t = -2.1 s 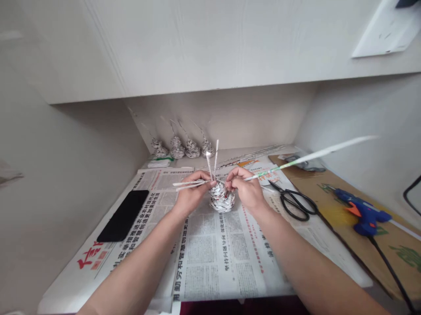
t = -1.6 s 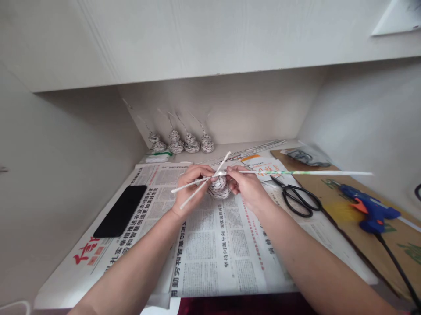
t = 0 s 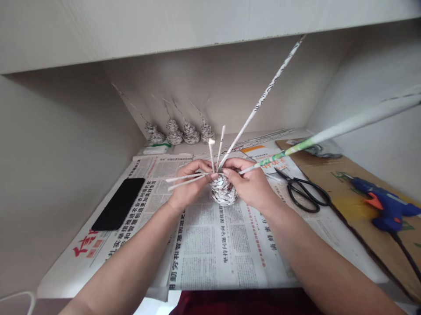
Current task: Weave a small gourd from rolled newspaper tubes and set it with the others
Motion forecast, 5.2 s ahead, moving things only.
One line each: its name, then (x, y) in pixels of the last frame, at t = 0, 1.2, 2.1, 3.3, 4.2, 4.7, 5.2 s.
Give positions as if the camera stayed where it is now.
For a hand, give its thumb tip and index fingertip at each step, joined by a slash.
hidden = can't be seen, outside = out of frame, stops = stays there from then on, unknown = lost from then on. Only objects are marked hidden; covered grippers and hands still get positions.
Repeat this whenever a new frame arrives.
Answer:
woven newspaper gourd with loose tube ends: (223, 189) (220, 191) (219, 192) (218, 194) (218, 191) (213, 191) (213, 195)
left hand: (219, 176)/(212, 175) (222, 176)/(214, 176) (220, 177)/(213, 178) (219, 177)/(215, 167) (215, 172)/(209, 171) (214, 171)/(211, 171) (217, 175)/(213, 172)
right hand: (224, 170)/(216, 167) (222, 170)/(221, 171) (220, 168)/(222, 171) (218, 170)/(220, 168) (220, 170)/(219, 170) (204, 188)/(210, 181) (206, 187)/(202, 175)

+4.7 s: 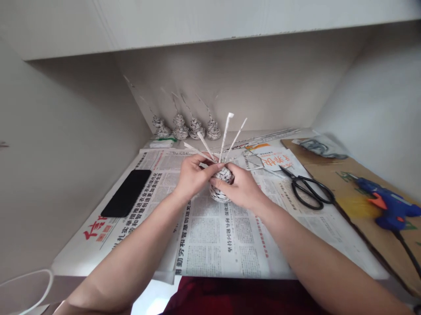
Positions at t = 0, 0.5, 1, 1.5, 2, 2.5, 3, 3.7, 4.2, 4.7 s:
left hand: (223, 164)/(220, 164) (225, 167)/(221, 165) (228, 170)/(223, 166) (229, 171)/(225, 168) (221, 162)/(214, 160) (226, 164)/(220, 164) (229, 170)/(224, 170) (225, 167)/(221, 166) (224, 166)/(220, 165) (226, 170)/(223, 167)
right hand: (212, 180)/(217, 174) (214, 179)/(210, 167) (213, 180)/(213, 167) (216, 180)/(212, 168) (212, 188)/(215, 172) (211, 186)/(215, 171) (208, 190)/(212, 173) (225, 164)/(224, 164) (226, 163)/(228, 163) (230, 163)/(230, 164)

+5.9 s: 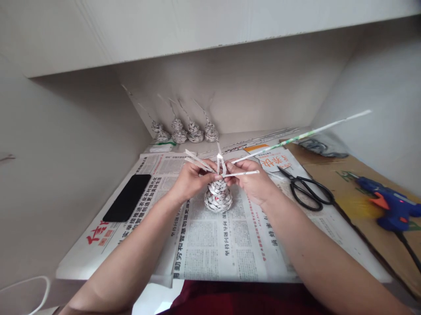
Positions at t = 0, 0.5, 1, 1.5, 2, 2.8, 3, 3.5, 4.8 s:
woven newspaper gourd with loose tube ends: (218, 195) (218, 195) (217, 196) (216, 195) (215, 196) (211, 199) (210, 199) (211, 199) (216, 201)
black scissors: (303, 188) (303, 188) (303, 188) (303, 188) (303, 188) (303, 188) (303, 188) (285, 191) (229, 218)
left hand: (225, 178)/(220, 174) (224, 176)/(219, 166) (222, 176)/(217, 175) (222, 176)/(218, 170) (218, 174)/(215, 170) (218, 172)/(212, 171) (218, 169)/(211, 170) (217, 167)/(213, 171) (221, 171)/(217, 174)
right hand: (223, 164)/(223, 168) (221, 164)/(223, 166) (219, 172)/(222, 163) (220, 170)/(222, 156) (221, 166)/(226, 165) (237, 160)/(236, 164) (269, 182)/(269, 182) (297, 195)/(296, 190) (238, 206)/(240, 215)

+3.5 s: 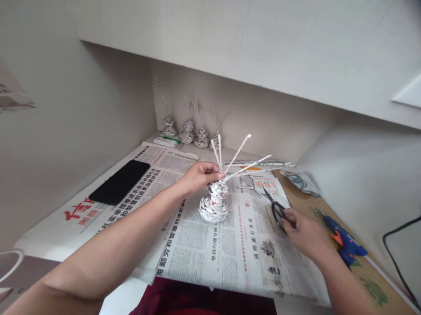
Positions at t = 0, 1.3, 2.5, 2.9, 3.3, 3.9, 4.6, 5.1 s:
woven newspaper gourd with loose tube ends: (214, 202) (219, 205) (217, 212) (217, 212) (217, 214) (220, 206) (219, 195) (220, 192)
black scissors: (277, 211) (244, 219) (247, 207) (247, 211) (247, 214) (265, 209) (271, 205) (271, 205)
left hand: (228, 176)/(221, 178) (230, 180)/(224, 182) (229, 183)/(224, 186) (228, 183)/(223, 186) (227, 184)/(223, 185) (230, 181)/(223, 182) (226, 174)/(220, 177) (226, 175)/(221, 178)
right hand: (280, 218)/(280, 214) (238, 214)/(235, 223) (249, 212)/(254, 203) (245, 215)/(253, 213) (243, 216)/(254, 220) (264, 212)/(271, 217) (228, 173)/(228, 176) (229, 174)/(231, 177)

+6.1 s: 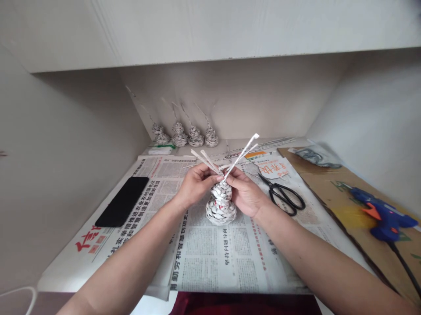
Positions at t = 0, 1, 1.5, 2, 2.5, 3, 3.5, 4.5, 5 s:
left hand: (226, 179)/(221, 173) (222, 176)/(216, 173) (222, 177)/(222, 171) (213, 161)/(215, 167) (219, 170)/(219, 167) (224, 173)/(220, 174) (222, 170)/(218, 175) (221, 169)/(219, 175) (226, 178)/(222, 170)
right hand: (224, 176)/(227, 173) (220, 176)/(223, 179) (219, 179)/(223, 182) (218, 180)/(222, 182) (219, 180)/(223, 181) (219, 179)/(222, 183) (220, 180)/(221, 181) (225, 178)/(226, 182) (228, 175)/(232, 180)

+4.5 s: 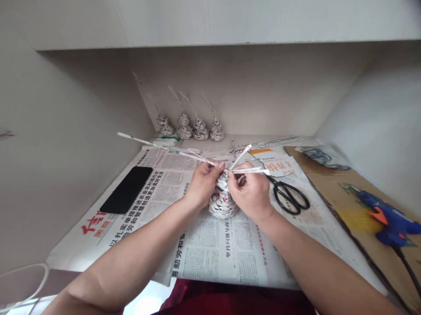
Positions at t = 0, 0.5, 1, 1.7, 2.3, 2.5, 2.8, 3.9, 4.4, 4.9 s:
left hand: (228, 163)/(225, 169) (233, 172)/(228, 164) (230, 170)/(219, 164) (228, 169)/(216, 164) (230, 171)/(218, 165) (230, 172)/(219, 166) (232, 173)/(221, 167) (228, 170)/(217, 162) (229, 170)/(218, 162) (227, 168)/(214, 161)
right hand: (231, 173)/(232, 177) (234, 170)/(238, 175) (233, 165)/(234, 172) (231, 167)/(234, 168) (231, 168)/(235, 169) (231, 168)/(234, 170) (232, 168)/(234, 169) (230, 169)/(232, 170) (231, 169)/(234, 169) (229, 170)/(231, 170)

